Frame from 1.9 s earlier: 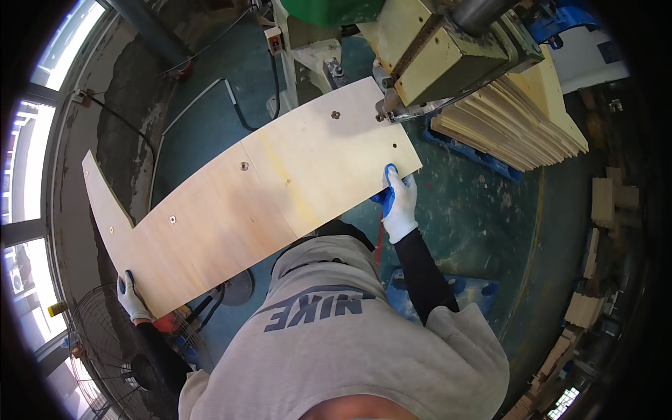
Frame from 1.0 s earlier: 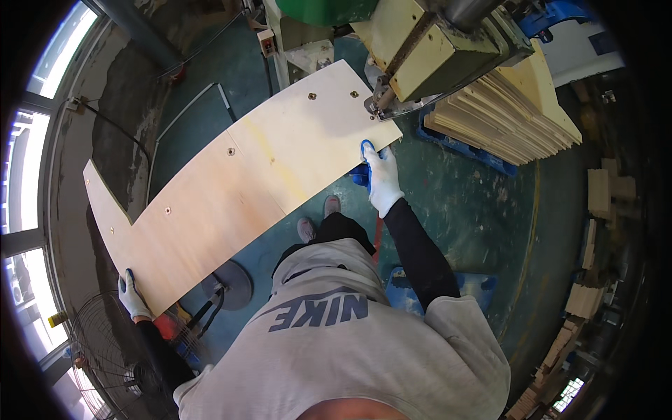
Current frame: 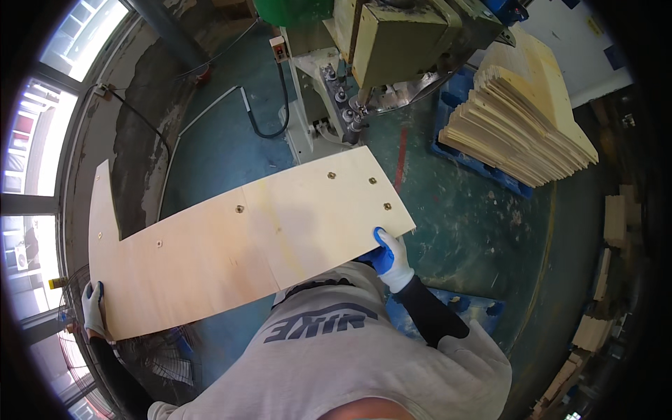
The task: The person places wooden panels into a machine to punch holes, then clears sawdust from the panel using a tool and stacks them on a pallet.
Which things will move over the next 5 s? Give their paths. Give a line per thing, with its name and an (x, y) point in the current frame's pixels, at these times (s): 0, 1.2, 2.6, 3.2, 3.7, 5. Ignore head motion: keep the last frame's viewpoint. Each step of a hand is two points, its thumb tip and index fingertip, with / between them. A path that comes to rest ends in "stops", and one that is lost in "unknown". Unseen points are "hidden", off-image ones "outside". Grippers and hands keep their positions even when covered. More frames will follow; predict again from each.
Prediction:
L-shaped plywood panel: (233, 246) (596, 136) (557, 84) (570, 116) stops
L-shaped plywood panel with yellow stripe: hidden hidden hidden outside outside (432, 404)
left hand: (98, 282)/(102, 280) (522, 108)/(514, 98) (525, 79)/(511, 64) (495, 200)/(484, 202) (444, 370)/(439, 374) (484, 323)/(478, 336)
right hand: (383, 226)/(377, 209) (558, 139)/(556, 130) (556, 108)/(563, 104) (517, 129)/(511, 122) (454, 269)/(446, 270) (457, 391)/(450, 393)

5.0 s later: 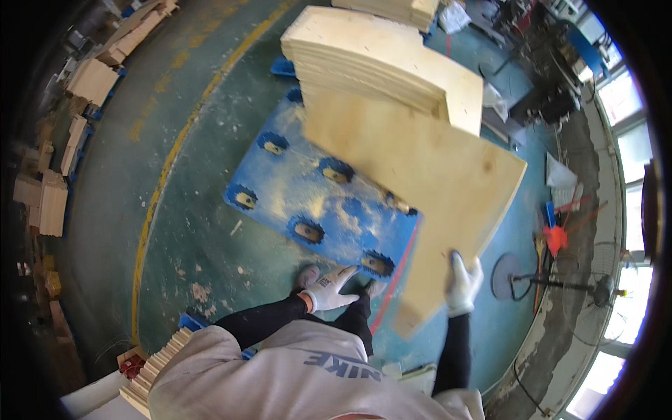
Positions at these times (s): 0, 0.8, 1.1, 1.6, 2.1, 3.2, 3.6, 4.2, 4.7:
L-shaped plywood panel with yellow stripe: (436, 168) (433, 315) (471, 346) outside hidden outside stops
left hand: (355, 299)/(355, 268) (405, 299)/(408, 293) (468, 369)/(471, 363) outside (519, 419)/outside (488, 419)/(483, 416) outside outside outside
right hand: (457, 255)/(460, 248) (444, 341)/(462, 339) (399, 354)/(424, 355) (464, 368)/(462, 385) outside outside stops

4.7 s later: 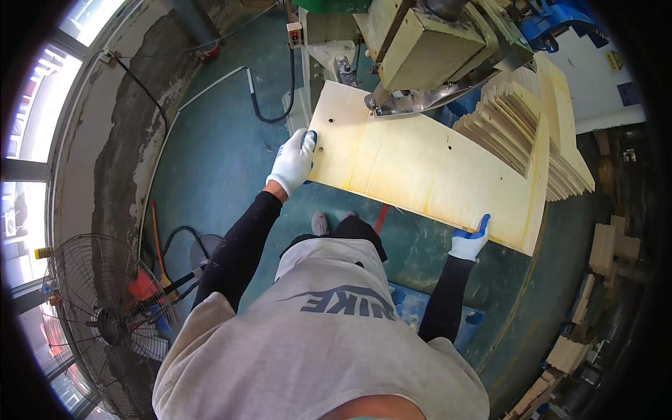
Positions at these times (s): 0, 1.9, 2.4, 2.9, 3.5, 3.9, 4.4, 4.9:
L-shaped plywood panel with yellow stripe: (443, 176) (466, 160) (464, 164) (463, 176) (464, 177) (464, 161) stops
left hand: (312, 135)/(312, 136) (344, 128)/(342, 135) (345, 125)/(343, 131) (336, 131)/(330, 132) (335, 134)/(333, 142) (342, 108)/(337, 113) (347, 104)/(346, 104) (343, 107)/(342, 109)
right hand: (489, 215)/(482, 203) (515, 199)/(508, 187) (509, 205)/(502, 193) (504, 226)/(499, 213) (508, 226)/(501, 212) (506, 212)/(500, 201) stops

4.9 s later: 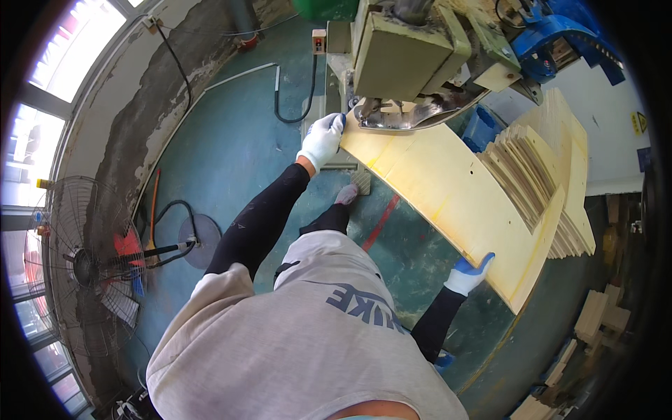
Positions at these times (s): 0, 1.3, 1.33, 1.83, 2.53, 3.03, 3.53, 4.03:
L-shaped plywood panel with yellow stripe: (458, 194) (358, 181) (359, 180) (364, 165) (367, 167) (372, 176) (359, 170) (285, 178)
left hand: (341, 118)/(342, 120) (233, 103)/(237, 101) (236, 101)/(240, 98) (255, 84)/(255, 71) (259, 88)/(258, 74) (209, 118)/(236, 112) (303, 129)/(316, 128) (212, 140)/(228, 137)
right hand: (493, 257)/(490, 244) (407, 243)/(409, 229) (409, 242)/(411, 228) (413, 233)/(416, 223) (409, 234)/(410, 224) (408, 232)/(409, 219) (381, 236)/(383, 222) (342, 289)/(351, 279)

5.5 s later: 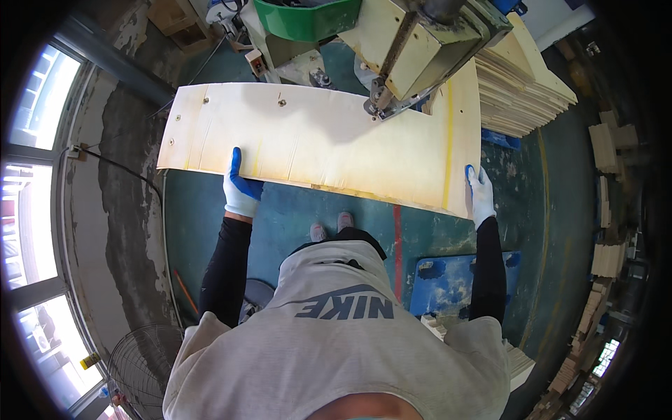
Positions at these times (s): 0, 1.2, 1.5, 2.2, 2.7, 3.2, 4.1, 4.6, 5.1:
L-shaped plywood panel with yellow stripe: (331, 142) (329, 167) (279, 194) (267, 180) (266, 167) (263, 173) (210, 213) (205, 207) (208, 237)
left hand: (236, 150)/(247, 139) (264, 182)/(269, 169) (201, 216)/(208, 199) (201, 189)/(204, 180) (194, 177)/(198, 166) (219, 180)/(218, 170) (169, 212)/(172, 201) (172, 213)/(174, 204) (171, 238)/(174, 229)
right hand: (470, 167)/(468, 160) (474, 158)/(469, 153) (418, 179)/(415, 173) (389, 157)/(388, 152) (388, 156)/(384, 151) (371, 182)/(368, 173) (352, 153)/(345, 147) (358, 152)/(350, 147) (355, 165)/(345, 158)

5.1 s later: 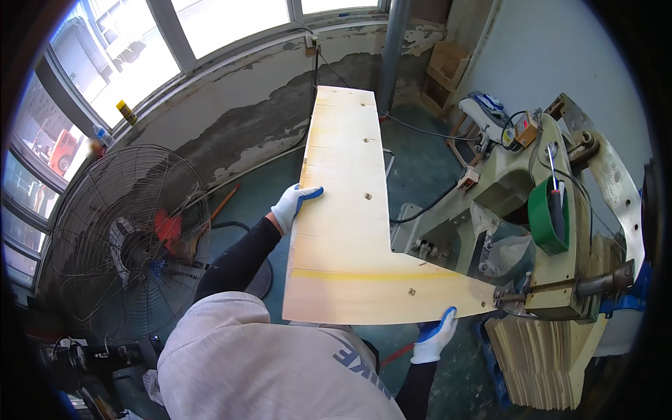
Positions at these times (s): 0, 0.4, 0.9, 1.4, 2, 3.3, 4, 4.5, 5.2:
L-shaped plywood panel with yellow stripe: (341, 226) (351, 324) outside outside (573, 381) hidden hidden hidden hidden
left hand: (322, 189)/(326, 187) (326, 287)/(330, 284) outside/(482, 417) outside/(547, 417) (582, 340)/(585, 329) (491, 404)/(485, 399) outside outside unknown
right hand: (456, 308)/(452, 299) (446, 360)/(439, 356) outside outside (578, 391)/(579, 390) (573, 338)/(580, 332) (434, 395)/(429, 391) (422, 411)/(419, 407) outside

